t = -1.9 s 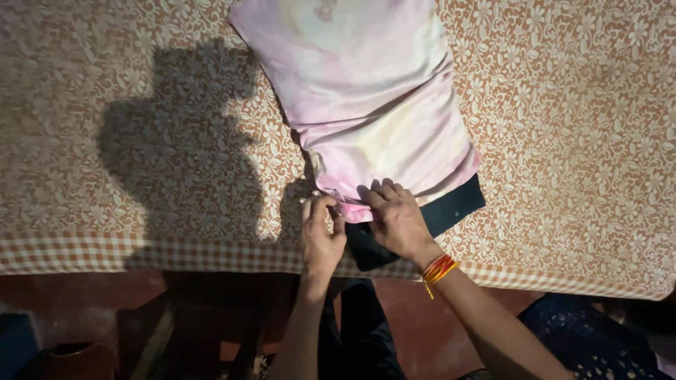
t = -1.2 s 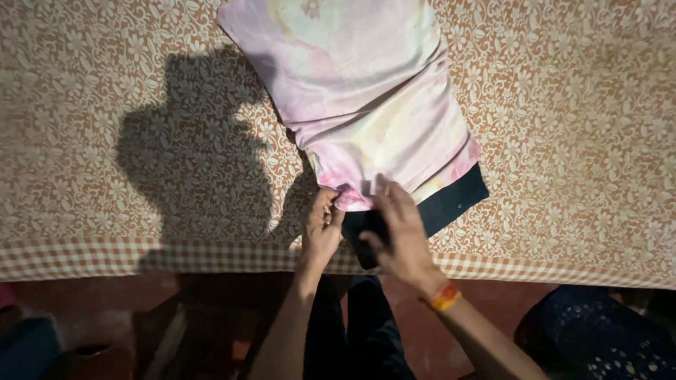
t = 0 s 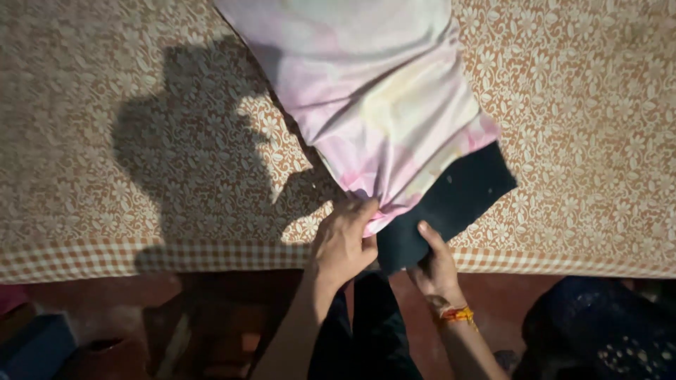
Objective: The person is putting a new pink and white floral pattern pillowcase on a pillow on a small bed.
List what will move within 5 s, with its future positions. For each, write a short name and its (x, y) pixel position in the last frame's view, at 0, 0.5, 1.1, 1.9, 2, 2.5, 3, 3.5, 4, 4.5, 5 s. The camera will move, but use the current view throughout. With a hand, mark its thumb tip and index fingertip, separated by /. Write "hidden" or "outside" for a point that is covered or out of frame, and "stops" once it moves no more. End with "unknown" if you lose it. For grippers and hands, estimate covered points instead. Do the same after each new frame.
pink and white floral pillowcase: (368, 84) (366, 60) (386, 1) outside outside (371, 10) (375, 16) (379, 22) (377, 26) (375, 34) (371, 44)
black pillow: (447, 206) (492, 173) (589, 101) (410, 122) (439, 122) (431, 116) stops
left hand: (369, 236)/(374, 200) (402, 201)/(396, 159) (411, 128)/(403, 106) (335, 171)/(346, 159) (311, 173)/(318, 169) (310, 89)/(316, 74) (316, 130)/(319, 126) (391, 120)/(404, 87) (389, 120)/(396, 109) (298, 119)/(296, 93) (298, 154)/(292, 134)
right hand: (424, 226)/(410, 216) (476, 190)/(458, 181) (484, 175)/(511, 146) (396, 183)/(389, 133) (397, 186)/(385, 139) (411, 91)/(398, 61) (396, 108)/(393, 97) (437, 117)/(424, 89) (463, 118)/(459, 97) (383, 125)/(364, 95) (373, 129)/(361, 97)

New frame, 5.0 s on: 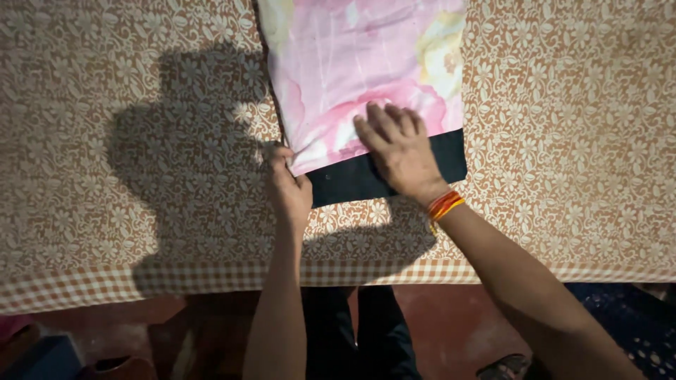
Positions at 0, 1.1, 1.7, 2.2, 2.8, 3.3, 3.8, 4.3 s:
pink and white floral pillowcase: (364, 63) (366, 71) (394, 68) (375, 48) (373, 50) (374, 70) stops
black pillow: (364, 177) (387, 176) (443, 199) (384, 175) (395, 181) (395, 181) (395, 181) hidden
left hand: (296, 174)/(289, 155) (303, 176)/(301, 170) (369, 154)/(374, 147) (329, 176)/(343, 169) (359, 167)/(354, 151) (360, 208)/(357, 190) (342, 177)/(326, 177) (343, 196)/(341, 190)
right hand: (371, 149)/(357, 118) (458, 112)/(456, 101) (435, 160)/(457, 104) (398, 176)/(385, 137) (406, 147)/(392, 131) (422, 181)/(416, 162) (381, 204)/(374, 175) (367, 211)/(352, 191)

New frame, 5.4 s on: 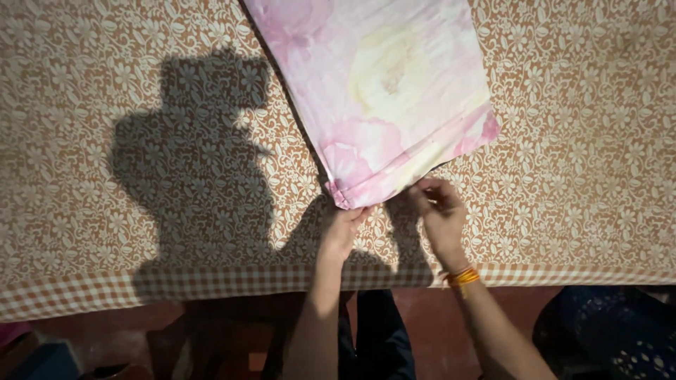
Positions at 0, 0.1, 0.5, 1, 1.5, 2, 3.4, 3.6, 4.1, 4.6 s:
pink and white floral pillowcase: (375, 79) (371, 78) (356, 70) (342, 83) (347, 81) (353, 70) (355, 83) (357, 64) stops
left hand: (363, 204)/(364, 192) (378, 210)/(379, 206) (437, 181)/(437, 153) (436, 201)/(439, 168) (444, 201)/(454, 174) (351, 167)/(339, 152) (362, 177)/(329, 147) (344, 193)/(302, 169) (368, 110)/(341, 69) (376, 129)/(348, 93)
right hand: (414, 194)/(417, 187) (438, 177)/(441, 173) (494, 125)/(484, 124) (460, 180)/(454, 177) (494, 157)/(495, 153) (488, 135)/(493, 122) (374, 155)/(411, 113) (387, 172)/(428, 136) (394, 100)/(428, 56) (386, 120)/(426, 80)

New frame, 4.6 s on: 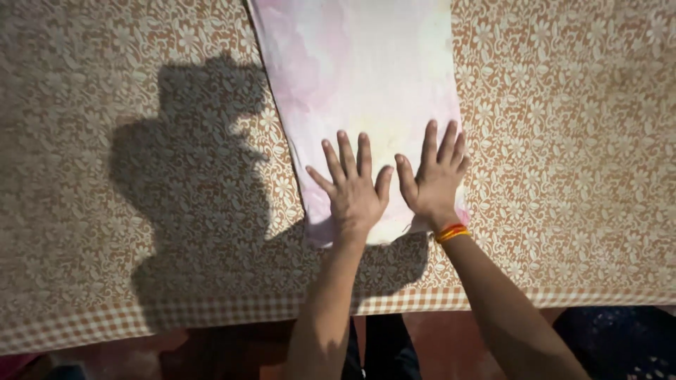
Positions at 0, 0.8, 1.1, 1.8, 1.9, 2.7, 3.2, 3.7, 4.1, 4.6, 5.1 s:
left hand: (389, 166)/(361, 133) (391, 183)/(361, 149) (384, 178)/(355, 143) (337, 52)/(305, 17) (323, 48)/(287, 14) outside (295, 33)/(261, 14) (351, 188)/(323, 153) (347, 196)/(309, 153) (354, 218)/(322, 192) (348, 236)/(313, 212)
right hand: (398, 158)/(435, 121) (403, 164)/(439, 133) (401, 160)/(437, 126) (412, 41)/(441, 5) (424, 38)/(450, 5) outside (396, 4)/outside (393, 182)/(426, 136) (381, 188)/(416, 127) (360, 204)/(373, 161) (402, 234)/(424, 184)

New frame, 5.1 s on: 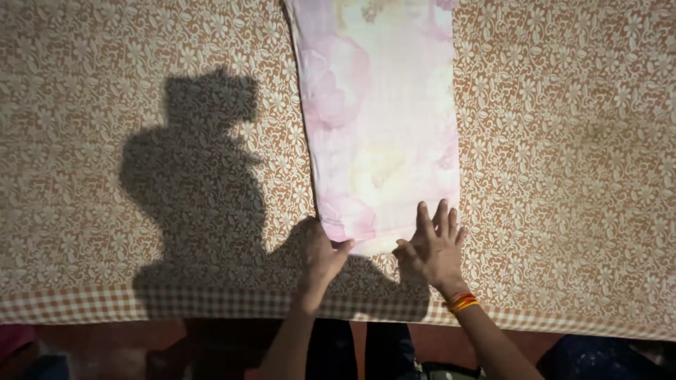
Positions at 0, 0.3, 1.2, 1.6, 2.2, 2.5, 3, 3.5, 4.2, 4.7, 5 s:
pink and white floral pillowcase: (380, 116) (380, 116) (373, 120) (370, 133) (402, 168) (475, 233) (592, 332) outside outside outside outside
left hand: (354, 241)/(325, 217) (361, 206)/(317, 177) (349, 165)/(328, 154) (343, 184)/(335, 178) (366, 193)/(342, 176) (422, 267)/(390, 234) outside/(488, 314) outside outside outside outside
right hand: (402, 242)/(423, 200) (408, 197)/(445, 157) (425, 143)/(453, 130) (431, 170)/(441, 167) (484, 176)/(492, 157) (617, 281)/(618, 279) outside outside outside outside outside

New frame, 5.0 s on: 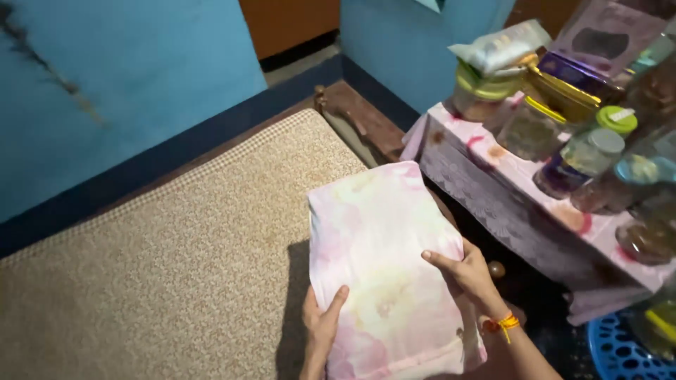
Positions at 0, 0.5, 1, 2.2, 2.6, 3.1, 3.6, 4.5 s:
pink and white floral pillowcase: (389, 274) (391, 251) (365, 237) (339, 163) (323, 140) (319, 153) stops
left hand: (344, 286)/(330, 275) (351, 272)/(336, 263) (328, 259)/(316, 251) (327, 193)/(319, 192) (312, 164)/(302, 165) (328, 175)/(308, 163) (339, 170)/(323, 156) (344, 178)/(331, 169)
right hand: (427, 253)/(430, 238) (423, 226)/(427, 215) (391, 214)/(400, 213) (358, 151)/(361, 146) (340, 128)/(343, 121) (340, 155)/(343, 136) (328, 157)/(330, 143) (348, 173)/(351, 159)

